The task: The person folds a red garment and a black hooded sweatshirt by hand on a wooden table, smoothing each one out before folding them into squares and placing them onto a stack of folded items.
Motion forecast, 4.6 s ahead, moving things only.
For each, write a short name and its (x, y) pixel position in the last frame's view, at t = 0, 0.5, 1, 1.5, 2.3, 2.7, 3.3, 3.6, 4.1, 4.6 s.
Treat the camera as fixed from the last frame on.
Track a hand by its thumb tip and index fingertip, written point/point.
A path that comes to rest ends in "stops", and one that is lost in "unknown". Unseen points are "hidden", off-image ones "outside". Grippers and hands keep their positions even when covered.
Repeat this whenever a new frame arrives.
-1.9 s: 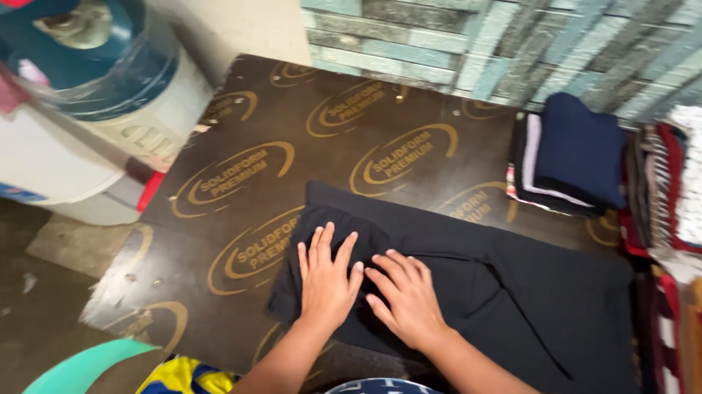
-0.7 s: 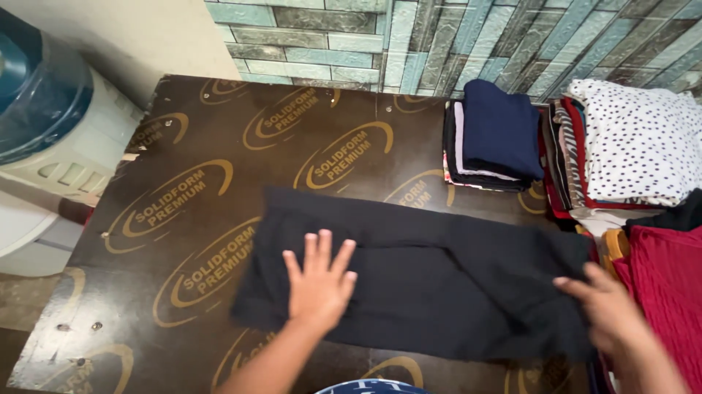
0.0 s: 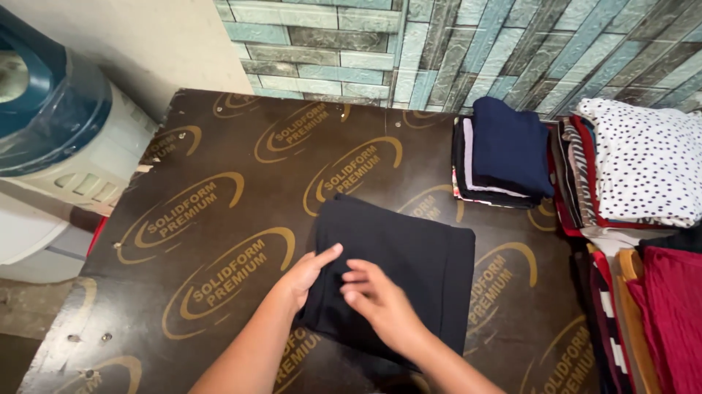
black garment: (393, 279) (392, 283) (402, 281) (405, 284) (405, 288) (405, 288) (405, 288) (405, 288) (391, 308) (418, 214)
left hand: (337, 247)/(347, 256) (348, 255)/(356, 254) (353, 258)/(355, 246) (344, 299)/(350, 281) (389, 252)/(386, 224) (380, 252)/(372, 221) (354, 307)/(354, 272) (356, 240)/(356, 199) (349, 265)/(360, 252) (343, 214)/(362, 206)
right hand: (352, 293)/(351, 263) (471, 244)/(484, 225) (487, 245)/(495, 234) (474, 366)/(481, 355) (426, 275)/(435, 248) (449, 255)/(466, 229) (446, 315)/(462, 282) (458, 263)/(467, 229) (446, 291)/(439, 279) (486, 267)/(460, 248)

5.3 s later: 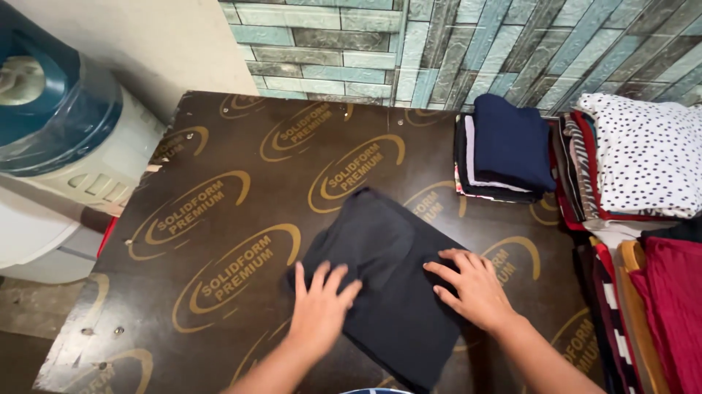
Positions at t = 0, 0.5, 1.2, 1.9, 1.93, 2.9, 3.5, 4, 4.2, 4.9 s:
black garment: (386, 287) (394, 260) (394, 268) stops
left hand: (346, 305)/(358, 284) (374, 281)/(371, 248) (309, 293)/(302, 296) (333, 302)/(336, 279) (349, 304)/(354, 280) (404, 299)/(411, 267) (373, 235)/(374, 212) (383, 233)/(386, 211) (393, 255)/(385, 222) (348, 262)/(325, 251)
right hand: (436, 289)/(426, 264) (405, 309)/(410, 278) (399, 287)/(408, 250) (496, 317)/(491, 319) (490, 326)/(488, 331) (467, 304)/(474, 295) (385, 248)/(393, 221) (387, 249)/(393, 220) (395, 246)/(396, 214) (440, 266)/(467, 265)

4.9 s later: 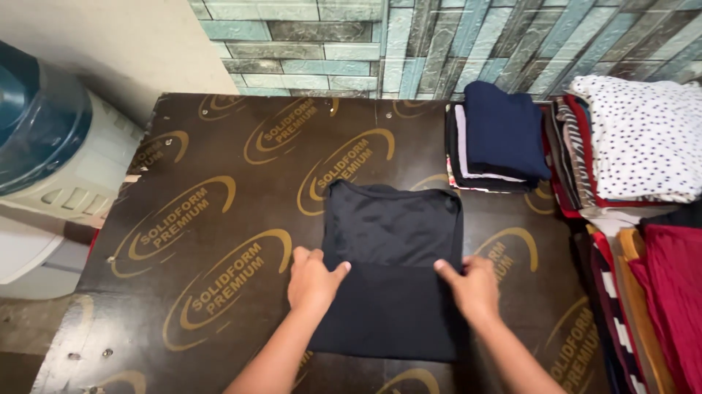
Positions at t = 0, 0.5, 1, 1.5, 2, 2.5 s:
black garment: (391, 270) (389, 301) (508, 278) outside outside outside
left hand: (345, 266)/(320, 256) (339, 266)/(355, 284) (451, 245)/(455, 239) outside outside outside/(654, 241)
right hand: (440, 263)/(467, 260) (444, 286)/(432, 280) (602, 264)/(574, 241) outside outside outside

